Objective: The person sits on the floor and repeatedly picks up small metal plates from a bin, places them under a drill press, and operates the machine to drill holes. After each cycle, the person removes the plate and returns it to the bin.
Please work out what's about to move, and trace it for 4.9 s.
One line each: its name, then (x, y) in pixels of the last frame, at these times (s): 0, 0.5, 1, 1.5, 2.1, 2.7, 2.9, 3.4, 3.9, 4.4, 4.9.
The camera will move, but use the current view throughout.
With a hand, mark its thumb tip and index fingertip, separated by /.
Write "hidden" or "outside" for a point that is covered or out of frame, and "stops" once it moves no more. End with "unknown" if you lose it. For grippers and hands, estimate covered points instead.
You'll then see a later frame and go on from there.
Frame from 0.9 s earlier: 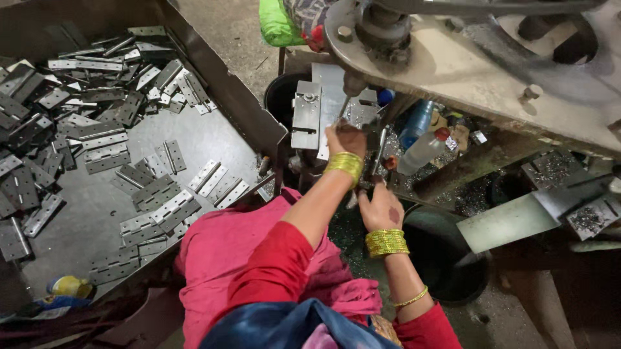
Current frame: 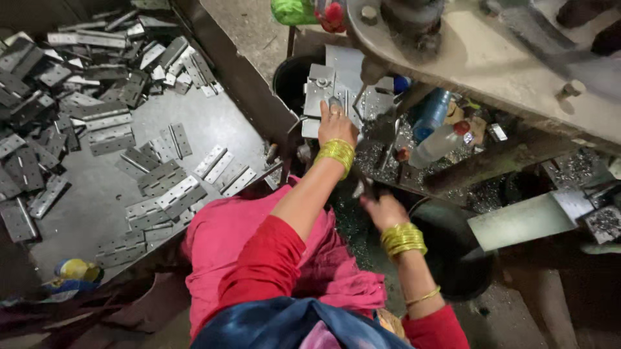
drill press feed lever: (365, 184) (362, 207) (366, 204) (369, 194) (367, 196) (365, 200) (362, 188) (364, 195) (362, 209) (365, 204) (369, 197)
steel hinge plate: (341, 105) (343, 96) (344, 89) (346, 88) (346, 88) (346, 88) (346, 88) (347, 75) (350, 68) (350, 62) hidden
steel hinge plate: (213, 164) (213, 164) (213, 164) (216, 162) (225, 165) (344, 123) (343, 123) (345, 110) (345, 102) (344, 95) (346, 89)
left hand: (349, 131)/(342, 123) (348, 117)/(342, 106) (353, 115)/(347, 103) (237, 167)/(206, 150) (231, 172)/(220, 157) (353, 142)/(341, 126) (347, 148)/(339, 135) (351, 139)/(340, 133) (347, 126)/(340, 115) (346, 118)/(341, 106) (344, 109)/(342, 98)
right hand: (361, 207)/(373, 209) (362, 207)/(375, 205) (360, 215)/(371, 209) (366, 217)/(376, 213) (363, 215)/(373, 205) (360, 212)/(372, 206) (355, 206)/(370, 203) (357, 212)/(368, 208) (360, 210)/(373, 206) (360, 213)/(368, 209) (362, 209)/(381, 199)

